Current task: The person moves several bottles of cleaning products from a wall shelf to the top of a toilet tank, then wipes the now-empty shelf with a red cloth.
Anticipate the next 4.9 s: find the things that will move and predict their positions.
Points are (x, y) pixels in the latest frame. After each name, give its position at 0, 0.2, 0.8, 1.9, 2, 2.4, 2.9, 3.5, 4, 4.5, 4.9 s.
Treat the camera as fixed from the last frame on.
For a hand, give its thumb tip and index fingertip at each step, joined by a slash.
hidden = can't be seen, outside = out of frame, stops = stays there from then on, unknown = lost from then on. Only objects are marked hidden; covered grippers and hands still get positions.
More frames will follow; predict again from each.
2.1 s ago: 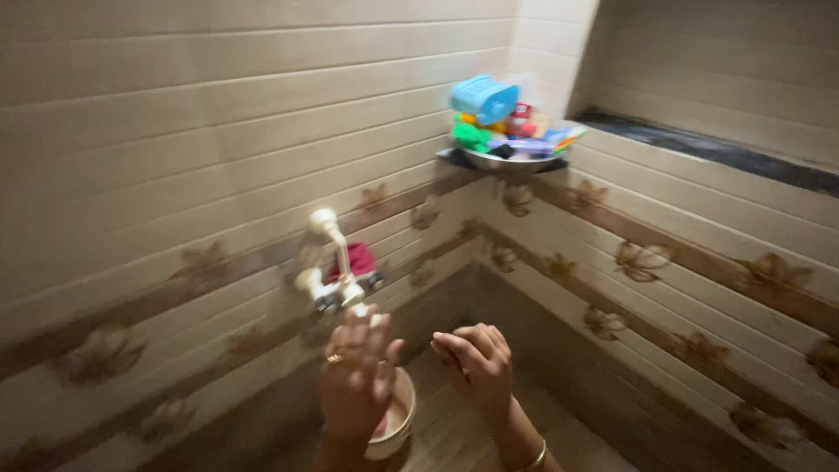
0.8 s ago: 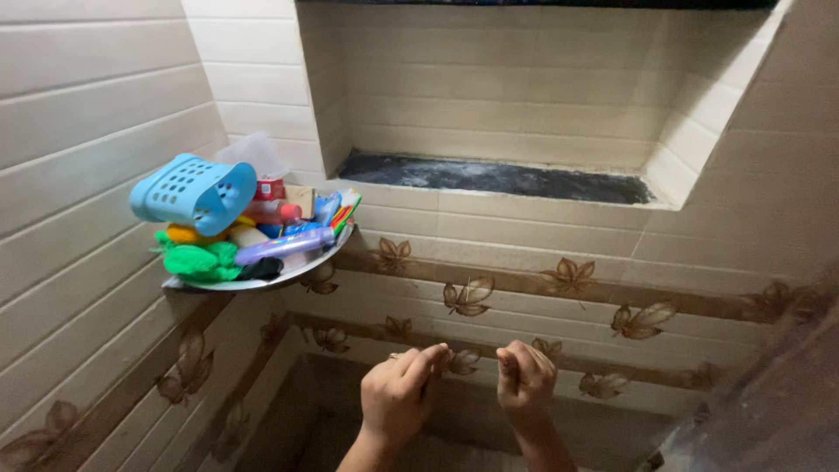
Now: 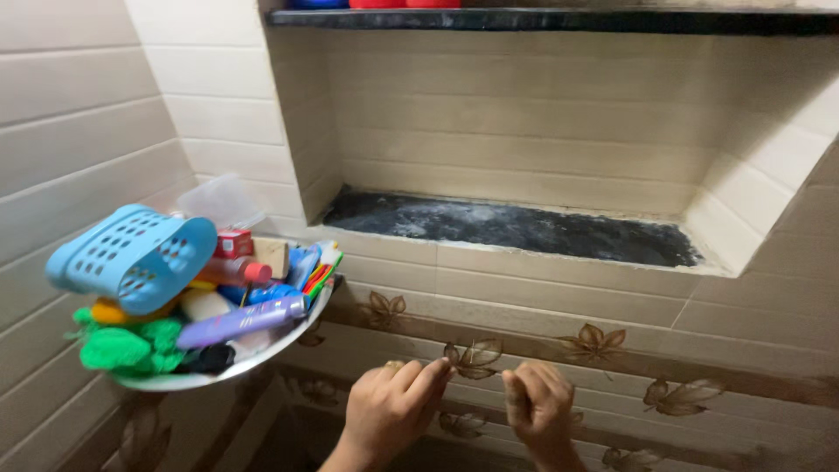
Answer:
red bathroom cleaner bottle: (433, 4) (433, 4) (433, 4) (433, 4) (433, 4) (433, 4) outside outside outside outside outside
left hand: (445, 382)/(444, 366) (423, 357)/(434, 335) (410, 123)/(395, 125) outside outside outside outside outside outside outside outside
right hand: (505, 369)/(519, 386) (509, 319)/(524, 333) (481, 61)/(511, 78) outside outside outside outside outside outside outside outside

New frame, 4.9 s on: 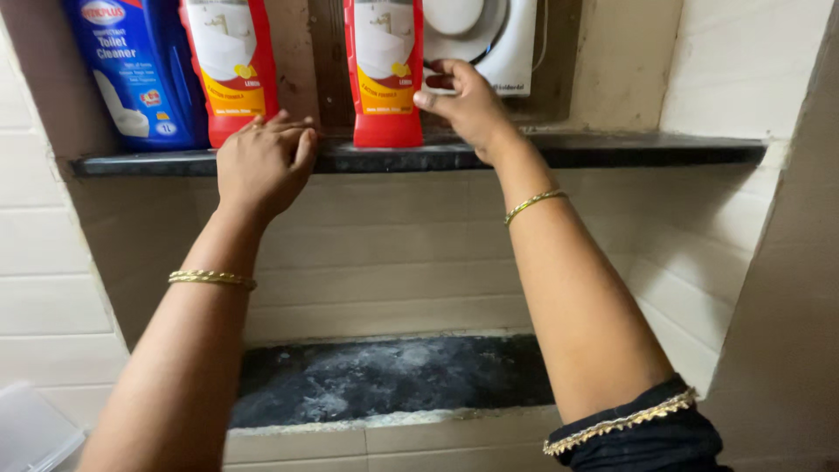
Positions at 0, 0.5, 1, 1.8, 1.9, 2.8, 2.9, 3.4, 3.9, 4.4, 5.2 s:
red bathroom cleaner bottle: (384, 55) (378, 45) (380, 49) (381, 87) (379, 87) (385, 208) (390, 245) (400, 293) (406, 300) (418, 330) (508, 349)
left hand: (310, 128)/(311, 130) (323, 57)/(329, 62) (404, 77)/(335, 76) (405, 90)/(348, 88) (399, 87)/(349, 85) (411, 281)/(375, 258) (411, 308)/(380, 287) (408, 338)/(388, 327) (406, 350)/(388, 330) (415, 382)/(397, 364) (495, 416)/(472, 392)
right hand: (416, 97)/(423, 70) (402, 106)/(404, 93) (399, 118)/(397, 106) (397, 131)/(380, 98) (393, 132)/(375, 97) (406, 311)/(404, 273) (410, 335)/(406, 299) (410, 365)/(403, 337) (409, 377)/(400, 348) (424, 411)/(413, 376) (527, 398)/(526, 373)

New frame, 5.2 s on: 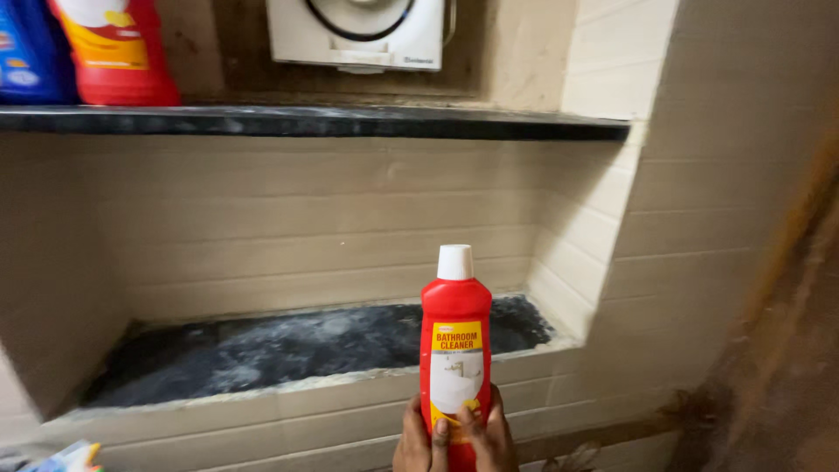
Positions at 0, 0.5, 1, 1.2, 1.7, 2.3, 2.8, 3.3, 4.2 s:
red bathroom cleaner bottle: (456, 357) (531, 338) (581, 416) (610, 449) outside outside hidden hidden hidden
left hand: (440, 419)/(419, 393) (525, 399)/(500, 375) (557, 468)/(567, 441) outside outside outside unknown
right hand: (472, 404)/(472, 376) (549, 394)/(556, 365) outside/(609, 441) outside outside outside unknown

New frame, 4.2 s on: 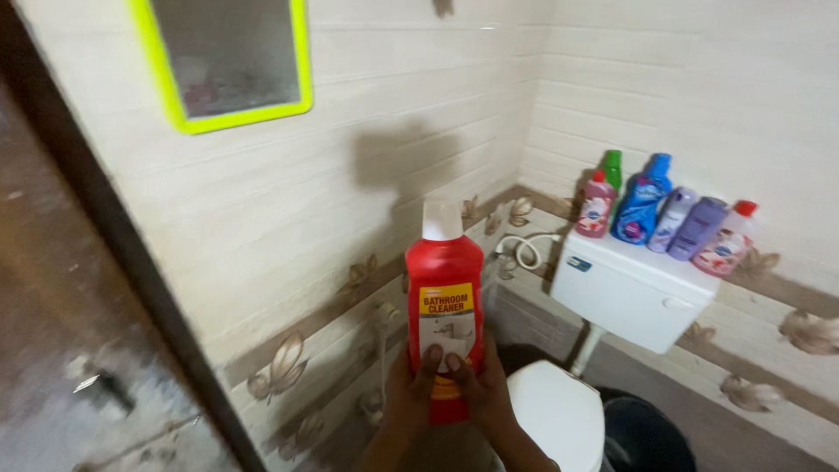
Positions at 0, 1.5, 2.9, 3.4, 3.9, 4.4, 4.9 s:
red bathroom cleaner bottle: (446, 315) (643, 240) (659, 244) (651, 240) (647, 236) (644, 240) (639, 229)
left hand: (435, 346)/(437, 332) (627, 252)/(628, 252) (617, 245)/(613, 231) (611, 278)/(609, 257) stops
right hand: (453, 355)/(462, 322) (633, 268)/(642, 260) (637, 268)/(656, 258) (633, 263)/(653, 253) (637, 264)/(654, 258) (637, 271)/(644, 269) (624, 258)/(641, 260)

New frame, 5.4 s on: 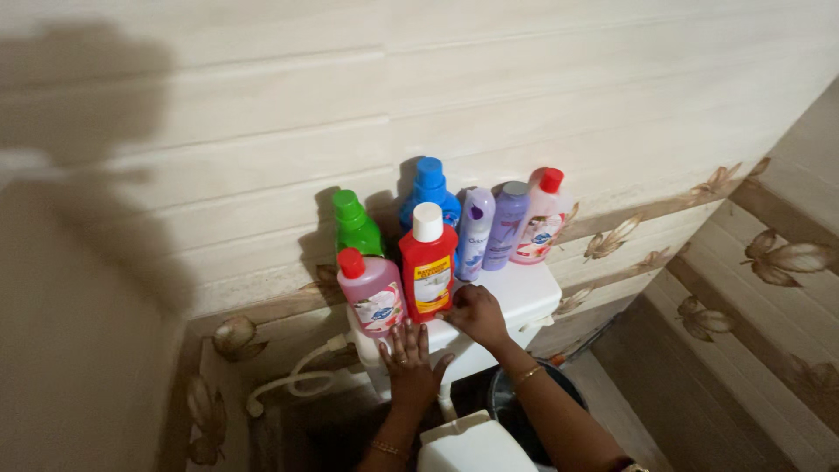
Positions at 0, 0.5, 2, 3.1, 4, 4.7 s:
left hand: (450, 355)/(421, 324) (471, 357)/(433, 319) outside unknown
right hand: (440, 317)/(458, 304) (464, 328)/(472, 319) outside unknown

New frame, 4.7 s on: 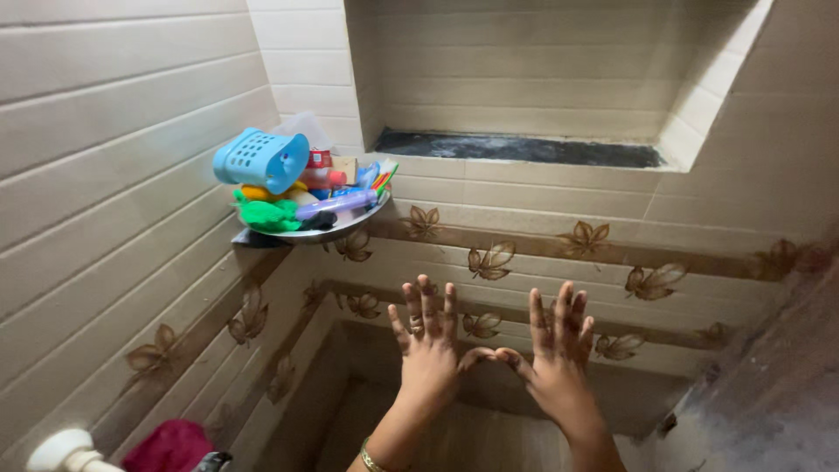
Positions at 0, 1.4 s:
left hand: (491, 349)/(445, 286) (444, 151)/(426, 95)
right hand: (497, 353)/(536, 291) (444, 152)/(462, 90)

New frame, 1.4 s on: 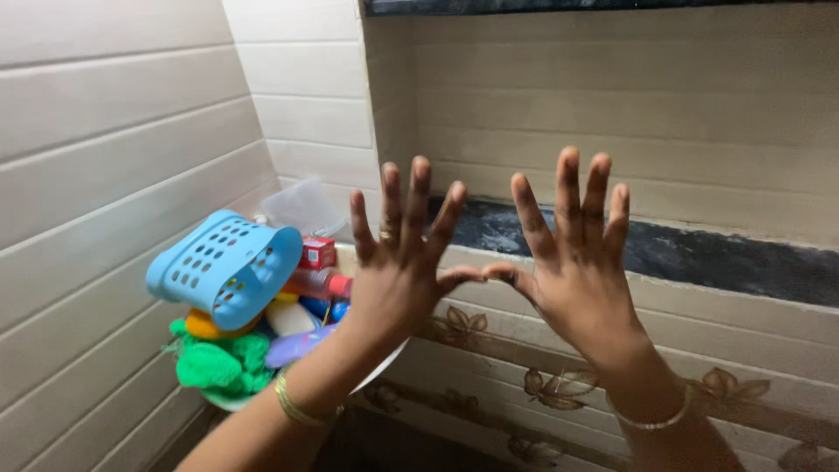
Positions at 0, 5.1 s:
right hand: (487, 274)/(525, 178) (449, 6)/outside

